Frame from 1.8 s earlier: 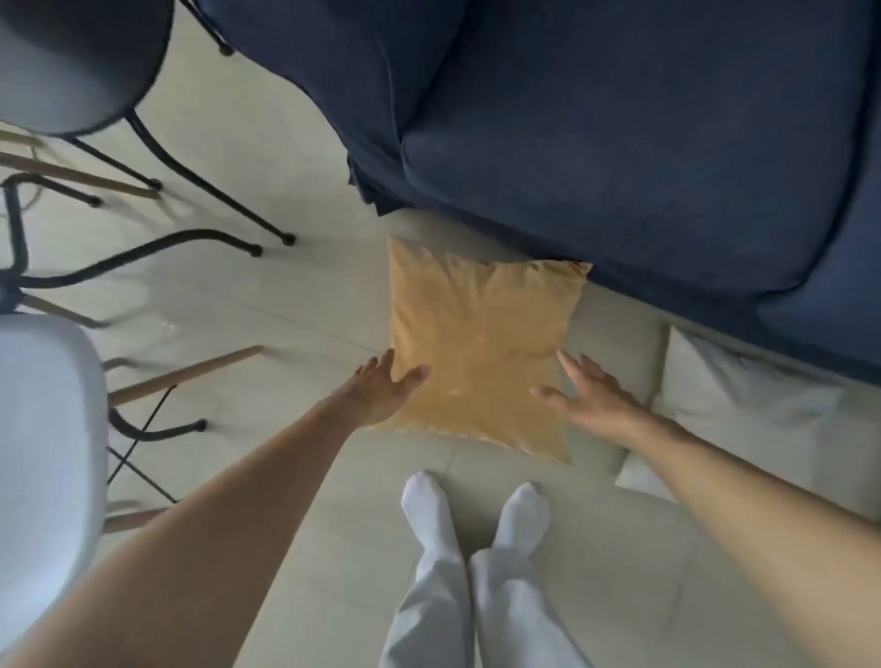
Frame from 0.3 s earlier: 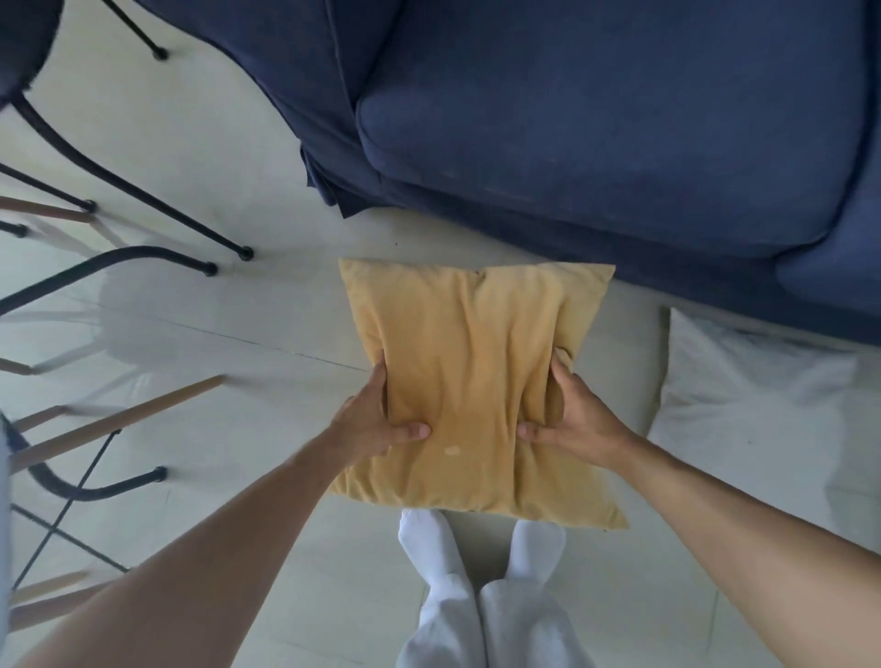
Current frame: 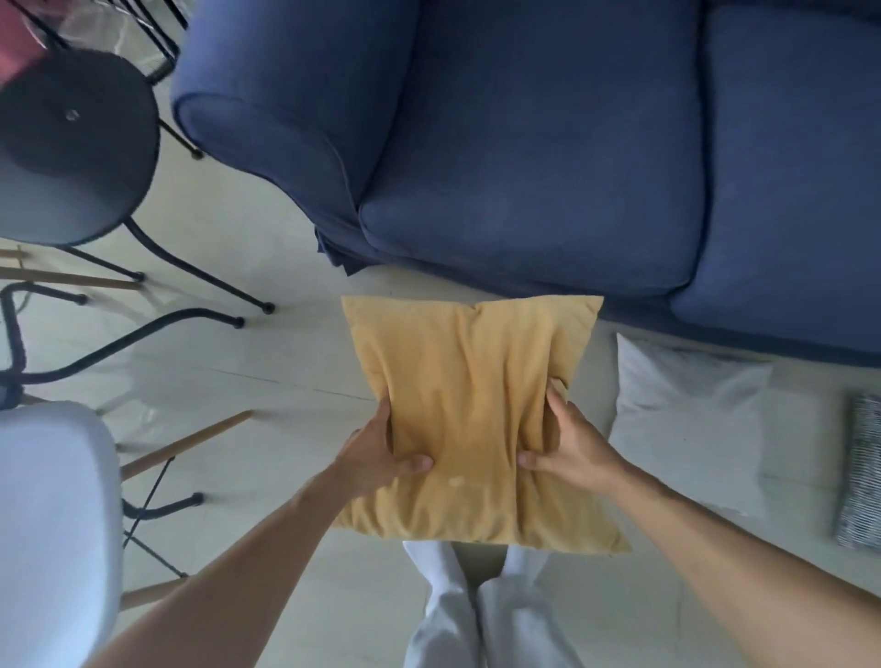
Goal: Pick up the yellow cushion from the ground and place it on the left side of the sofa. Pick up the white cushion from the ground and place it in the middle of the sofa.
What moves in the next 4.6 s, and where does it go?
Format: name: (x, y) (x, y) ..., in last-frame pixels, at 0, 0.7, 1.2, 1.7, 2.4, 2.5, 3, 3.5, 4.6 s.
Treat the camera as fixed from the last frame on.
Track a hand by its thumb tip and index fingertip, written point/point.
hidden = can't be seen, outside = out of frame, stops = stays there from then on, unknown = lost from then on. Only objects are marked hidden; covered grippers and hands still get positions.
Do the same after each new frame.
yellow cushion: (472, 420) (593, 180) outside outside outside stops
left hand: (440, 460)/(391, 383) (559, 223)/(486, 85) outside outside outside outside outside (874, 386)/(850, 277) (669, 442)/(645, 379)
right hand: (505, 458)/(537, 370) (680, 219)/(738, 87) outside outside outside outside outside outside (721, 448)/(752, 406)

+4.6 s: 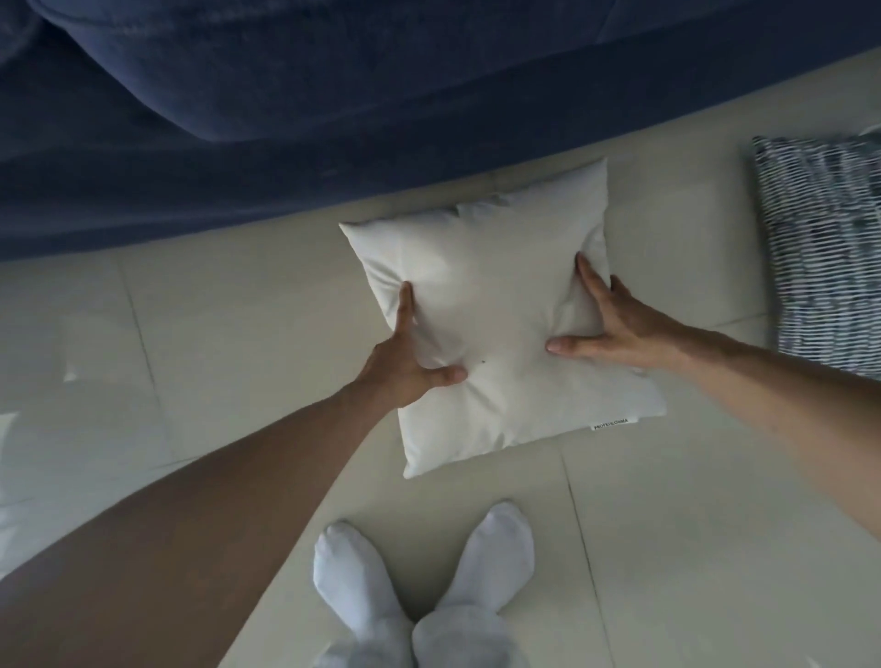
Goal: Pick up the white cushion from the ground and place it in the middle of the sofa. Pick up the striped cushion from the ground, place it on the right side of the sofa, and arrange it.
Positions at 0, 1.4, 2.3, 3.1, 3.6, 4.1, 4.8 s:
white cushion: (498, 320) (516, 502) outside outside outside stops

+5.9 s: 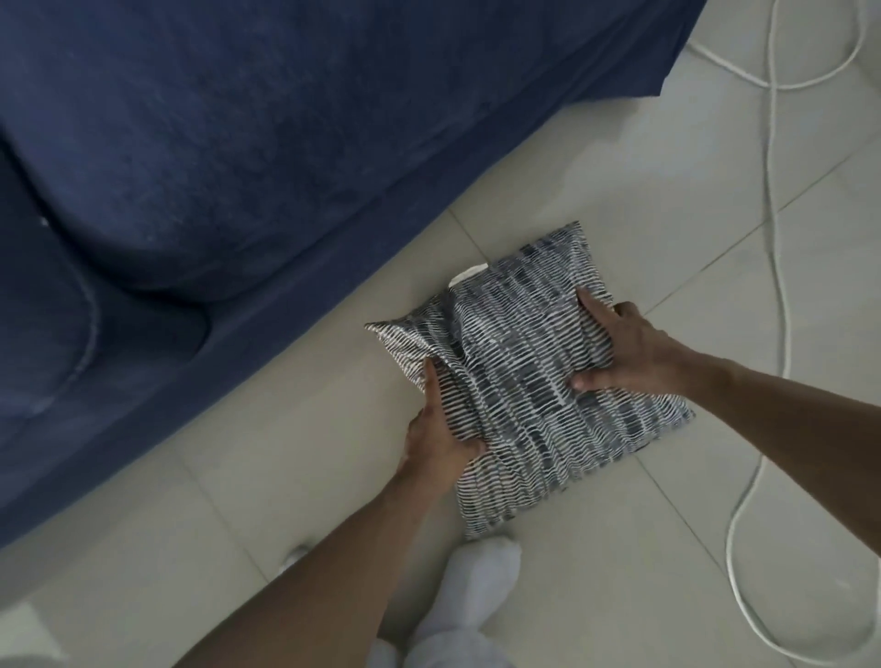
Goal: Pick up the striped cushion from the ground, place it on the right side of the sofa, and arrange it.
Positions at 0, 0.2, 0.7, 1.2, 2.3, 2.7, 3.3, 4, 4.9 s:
black and white striped cushion: (530, 379) (538, 386) (633, 425) outside hidden hidden hidden hidden hidden
left hand: (489, 442)/(427, 355) (486, 449)/(423, 346) (510, 580)/(374, 326) unknown
right hand: (567, 384)/(576, 290) (576, 385)/(587, 279) (771, 419)/(789, 154) unknown

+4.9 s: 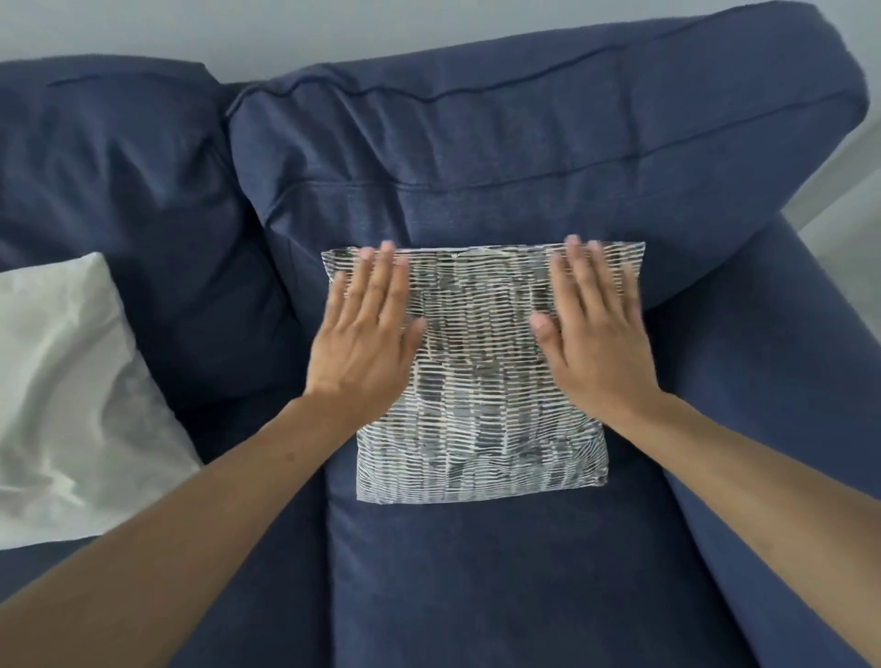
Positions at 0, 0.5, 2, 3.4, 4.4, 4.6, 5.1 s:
black and white striped cushion: (479, 372) (476, 374) (479, 364) (477, 376) (477, 360) (474, 357) (473, 348)
left hand: (413, 315)/(396, 256) (394, 317)/(369, 265) (445, 469)/(436, 411) (389, 424)/(364, 378) (354, 260)/(354, 264) (347, 261)/(347, 261) (351, 267)/(347, 259)
right hand: (537, 312)/(559, 256) (558, 302)/(585, 253) (525, 470)/(529, 413) (578, 399)/(600, 348) (607, 249)/(596, 254) (603, 226)/(589, 228) (604, 245)/(607, 215)

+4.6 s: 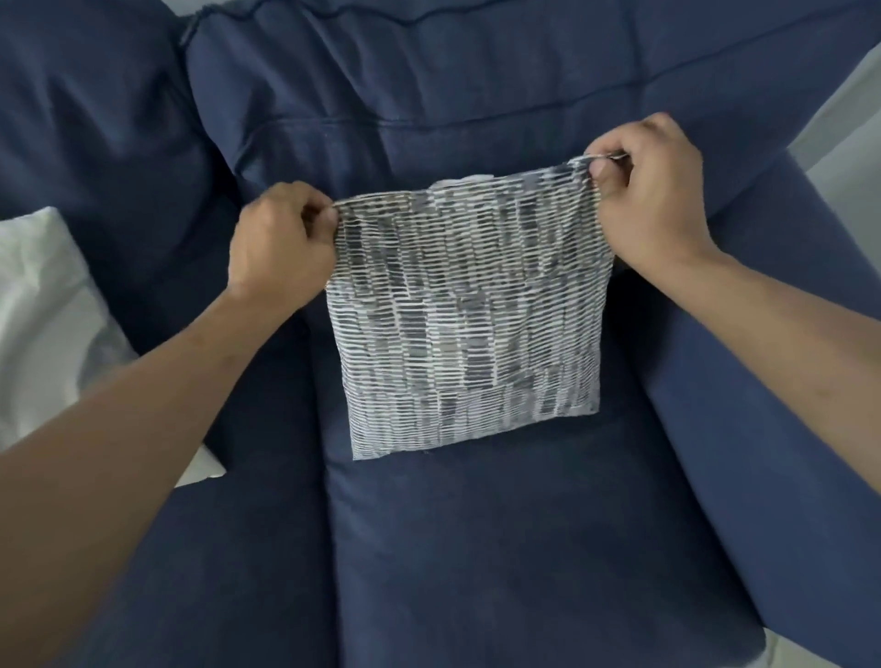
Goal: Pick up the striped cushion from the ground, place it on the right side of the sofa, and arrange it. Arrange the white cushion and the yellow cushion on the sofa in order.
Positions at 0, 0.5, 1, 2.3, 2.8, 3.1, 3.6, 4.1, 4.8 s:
white cushion: (48, 331) (48, 331) (48, 331) (48, 331) (48, 331) (48, 331) (48, 331) outside outside
black and white striped cushion: (468, 314) (466, 305) (471, 298) (484, 303) stops
left hand: (327, 209)/(327, 212) (332, 216)/(327, 208) (449, 271)/(430, 205) (305, 303)/(242, 243) (47, 457)/outside outside outside outside outside
right hand: (603, 161)/(587, 164) (604, 181)/(607, 148) (515, 246)/(535, 180) (439, 266)/(463, 199) (238, 363)/(279, 284) outside/(79, 348) outside outside outside

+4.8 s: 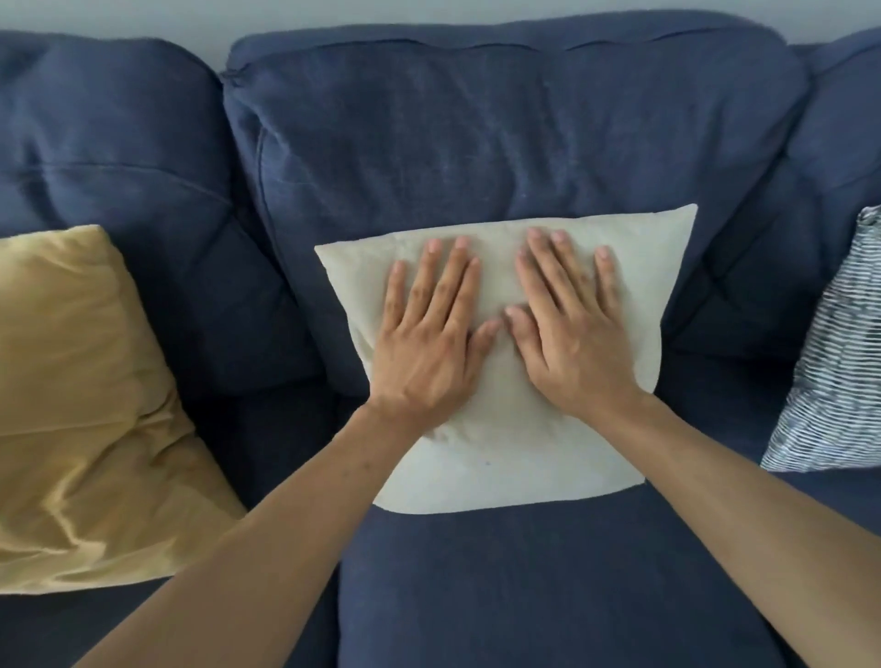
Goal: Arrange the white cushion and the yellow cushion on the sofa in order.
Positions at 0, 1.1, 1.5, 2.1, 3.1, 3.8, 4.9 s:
yellow cushion: (76, 413) (76, 413) (76, 413) (76, 413) (76, 413) (76, 413) (107, 413)
white cushion: (502, 365) (500, 353) (495, 358) (499, 364) (499, 363) (538, 354) (538, 354)
left hand: (485, 317)/(463, 261) (528, 373)/(498, 308) (417, 369)/(372, 311) (359, 274)/(351, 236) (415, 317)/(378, 254) (39, 561)/outside outside
right hand: (521, 301)/(535, 243) (533, 354)/(552, 291) (618, 344)/(649, 291) (654, 230)/(643, 216) (586, 285)/(596, 233) (260, 427)/(313, 334) outside

